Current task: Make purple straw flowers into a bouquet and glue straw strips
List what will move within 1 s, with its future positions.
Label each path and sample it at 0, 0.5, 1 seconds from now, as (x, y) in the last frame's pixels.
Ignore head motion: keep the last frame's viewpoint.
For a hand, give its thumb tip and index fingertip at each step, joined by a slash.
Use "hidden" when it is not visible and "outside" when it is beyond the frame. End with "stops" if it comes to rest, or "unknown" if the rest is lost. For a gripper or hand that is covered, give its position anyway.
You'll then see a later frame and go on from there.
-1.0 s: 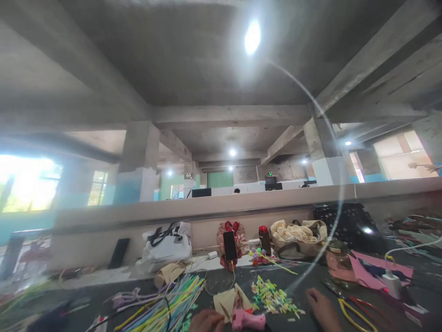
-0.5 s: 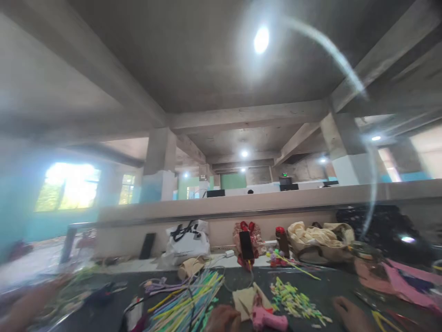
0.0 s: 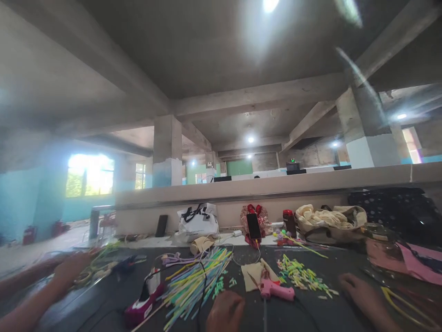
left hand: (241, 303)/(244, 309) (260, 272)/(262, 278) (244, 278)/(247, 284)
right hand: (342, 282)/(338, 286) (307, 254)/(308, 253) (326, 290)/(327, 291)

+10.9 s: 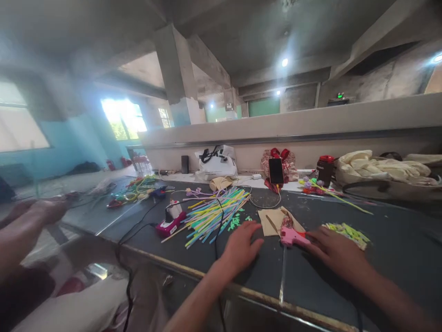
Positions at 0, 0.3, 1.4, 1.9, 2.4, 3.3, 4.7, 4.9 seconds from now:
left hand: (260, 243)/(262, 229) (250, 227)/(253, 216) unknown

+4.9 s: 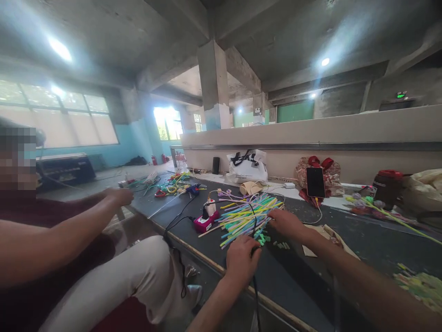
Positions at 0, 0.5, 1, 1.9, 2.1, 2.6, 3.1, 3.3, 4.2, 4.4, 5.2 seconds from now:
light purple straw strip: hidden hidden hidden (311, 192) (314, 208) (296, 229) (283, 228) (280, 228) (252, 232) (244, 230) (271, 238)
cream straw strip: hidden hidden hidden (338, 150) (343, 195) (310, 225) (285, 231) (283, 233) (256, 245) (245, 242) (276, 246)
left hand: (257, 250)/(262, 249) (255, 249)/(259, 250) (257, 249)/(260, 248) (263, 236)/(265, 235) (291, 233)/(293, 231) (301, 229)/(303, 232) (279, 218)/(282, 214) (277, 217)/(280, 212) (257, 212)/(258, 210) (248, 214)/(250, 213) (277, 241)/(274, 252)
right hand: (268, 224)/(267, 220) (261, 209)/(261, 205) (274, 195)/(275, 192) (333, 211)/(328, 219) (330, 221)/(323, 232) (311, 250)/(310, 262) (301, 282)/(299, 293) (301, 285)/(300, 297) (301, 267)/(299, 269) (284, 249)/(285, 247) (282, 234)/(277, 234)

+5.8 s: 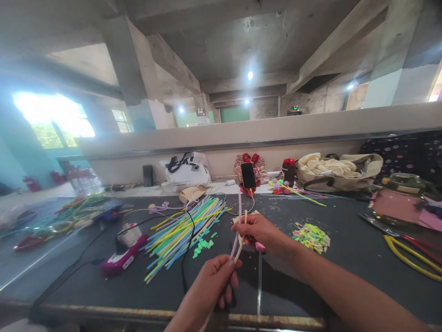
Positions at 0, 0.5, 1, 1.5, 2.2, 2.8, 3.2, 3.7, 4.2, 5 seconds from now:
light purple straw strip: (231, 257) (234, 262) (233, 263) (234, 264) (242, 261) (239, 261) (239, 254) (238, 250) (232, 249) (224, 248)
cream straw strip: (235, 259) (237, 265) (237, 268) (238, 268) (247, 265) (243, 262) (242, 254) (240, 249) (235, 248) (228, 247)
left hand: (237, 259)/(240, 266) (236, 268)/(243, 279) (232, 275)/(240, 286) (235, 276)/(242, 290) (240, 276)/(245, 293) (237, 275)/(245, 286) (237, 265)/(247, 276) (228, 276)/(234, 282) (176, 251)/(173, 248) (181, 246)/(177, 243)
right hand: (235, 228)/(233, 232) (244, 217)/(241, 222) (251, 213)/(250, 216) (254, 210)/(250, 210) (255, 211)/(254, 212) (255, 215)/(252, 218) (251, 222)/(246, 224) (243, 225)/(244, 231) unknown

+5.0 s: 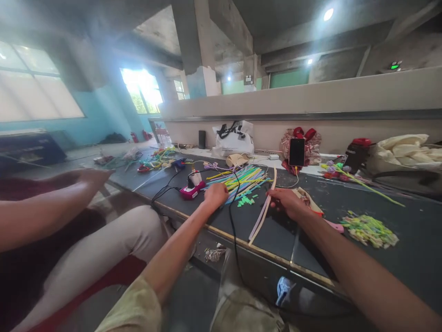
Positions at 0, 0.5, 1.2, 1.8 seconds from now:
light purple straw strip: (264, 207) (264, 209) (263, 210) (258, 199)
cream straw strip: hidden hidden (216, 203) (260, 210)
left hand: (228, 195)/(225, 192) (226, 194)/(225, 194) (225, 252)/(221, 252) (261, 226)/(261, 232)

